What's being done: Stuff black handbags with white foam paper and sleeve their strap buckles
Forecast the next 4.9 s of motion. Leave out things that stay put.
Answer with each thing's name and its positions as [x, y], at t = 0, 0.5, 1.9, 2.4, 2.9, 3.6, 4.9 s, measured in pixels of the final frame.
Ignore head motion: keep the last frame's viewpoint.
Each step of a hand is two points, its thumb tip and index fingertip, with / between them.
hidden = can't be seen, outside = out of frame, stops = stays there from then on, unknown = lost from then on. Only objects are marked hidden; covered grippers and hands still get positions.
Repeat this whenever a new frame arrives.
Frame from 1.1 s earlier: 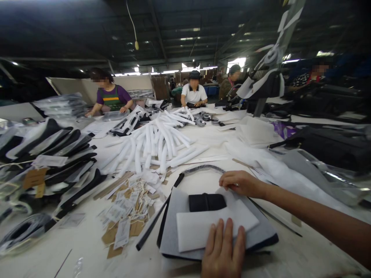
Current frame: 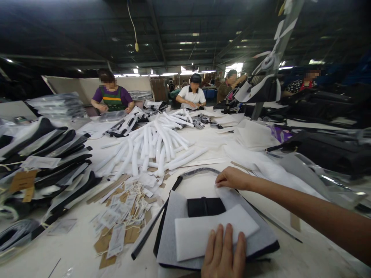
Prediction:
translucent wrapping strip: [229, 200] [220, 187] [246, 222] [253, 226] [251, 225] [245, 235] outside
left hand: [236, 247]/[242, 235] [233, 247]/[240, 234] [240, 256]/[240, 235] [246, 261]/[251, 237] [251, 263]/[253, 239] [248, 256]/[250, 239] [240, 256]/[254, 242]
right hand: [217, 187]/[216, 188] [211, 175]/[211, 176] [260, 242]/[249, 239] [271, 260]/[253, 246] [273, 263]/[257, 249] [223, 217]/[219, 199] outside

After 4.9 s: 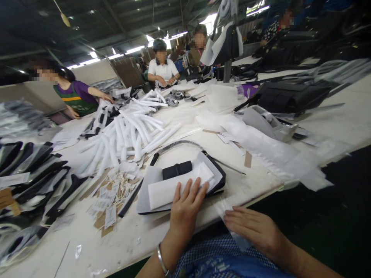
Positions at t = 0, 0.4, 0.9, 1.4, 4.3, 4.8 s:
translucent wrapping strip: [228, 219] [235, 233] [210, 184] [207, 177] hidden hidden
right hand: [241, 233]/[226, 226] [249, 251]/[232, 244] [221, 181]/[204, 186] [200, 173]/[200, 174] [320, 135]/[310, 142] unknown

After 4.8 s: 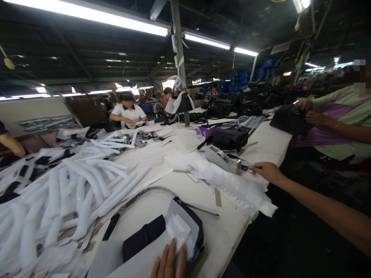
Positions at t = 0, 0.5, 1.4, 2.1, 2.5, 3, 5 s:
black handbag wrapped in tissue: hidden [148, 261] [145, 270] [144, 268] [148, 267] [147, 266] [143, 265]
folded white foam sheet: hidden [145, 269] [148, 275] [149, 273] [154, 270] [152, 271] [136, 275]

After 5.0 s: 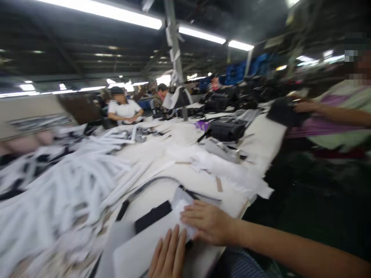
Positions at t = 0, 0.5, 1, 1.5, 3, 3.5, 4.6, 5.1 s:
black handbag wrapped in tissue: [158, 238] [162, 230] [161, 230] [157, 224] [143, 227] [145, 223] [145, 222] [142, 219]
folded white foam sheet: [152, 246] [162, 231] [160, 228] [159, 220] [142, 217] [143, 216] [143, 215] [138, 212]
translucent wrapping strip: [184, 214] [183, 213] [182, 211] [173, 195] [159, 188] [163, 190] [162, 188] [158, 185]
left hand: [167, 265]/[178, 238] outside/[146, 257] outside/[147, 254] [149, 271]/[156, 244] [140, 271]/[134, 244] [130, 271]/[134, 245] [128, 273]/[132, 242] [126, 272]/[125, 240]
right hand: [192, 243]/[181, 224] [197, 248]/[185, 244] outside/[169, 277] [175, 267]/[169, 251] [166, 269]/[168, 254] [216, 177]/[206, 171] [198, 179]/[192, 178] [173, 224]/[168, 206]

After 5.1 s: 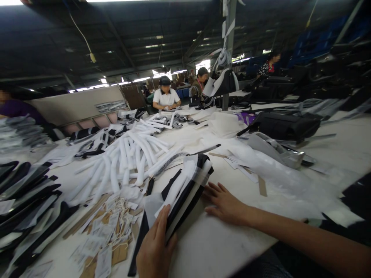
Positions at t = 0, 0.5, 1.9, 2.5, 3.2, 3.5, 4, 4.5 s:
black handbag wrapped in tissue: [179, 195] [172, 193] [212, 207] stops
folded white foam sheet: [176, 188] [169, 184] [212, 208] [212, 208] [210, 211] [211, 212] [210, 210] [212, 208]
translucent wrapping strip: [194, 170] [187, 166] hidden [233, 193] [232, 194] [232, 194] [232, 195] [237, 196]
translucent wrapping strip: hidden hidden [198, 185] [184, 183] [196, 223] [205, 222] [192, 198] [191, 202]
left hand: [164, 230]/[165, 206] [163, 225]/[158, 203] [204, 237]/[214, 225] [209, 235]/[214, 228] [208, 239]/[211, 229] [208, 241]/[213, 229] [208, 239]/[214, 227] [208, 235]/[213, 227]
right hand: [204, 210]/[200, 192] [218, 211]/[211, 190] [196, 183]/[193, 182] [178, 176]/[181, 176] [204, 212]/[198, 217] [194, 206]/[184, 190] [187, 196]/[184, 190] [184, 187]/[183, 189]

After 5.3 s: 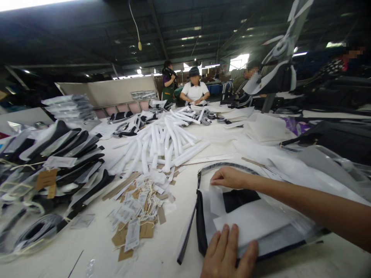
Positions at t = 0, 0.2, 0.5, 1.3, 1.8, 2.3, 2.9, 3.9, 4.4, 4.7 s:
folded white foam sheet: [253, 222] [252, 222] [252, 221] [251, 221] [249, 227] [258, 215] [258, 215] [258, 218] [253, 227] [252, 225]
translucent wrapping strip: [294, 217] [296, 219] [293, 216] [292, 214] [289, 212] [287, 211] [287, 210] [289, 211] hidden hidden
translucent wrapping strip: [217, 200] [212, 193] [217, 195] [209, 179] [216, 199] [220, 205] [225, 214] outside [232, 228] [229, 224]
left hand: [248, 247]/[253, 242] [250, 247]/[253, 243] [249, 244]/[253, 241] [250, 244]/[253, 242] [248, 248]/[255, 242] [240, 252]/[242, 243] [237, 254]/[239, 244] [237, 260]/[240, 245] [237, 261]/[243, 245] [239, 260]/[245, 246]
right hand: [211, 184]/[216, 189] [208, 181]/[214, 186] [211, 185]/[210, 183] [207, 166]/[205, 167] [221, 199]/[220, 202] unknown

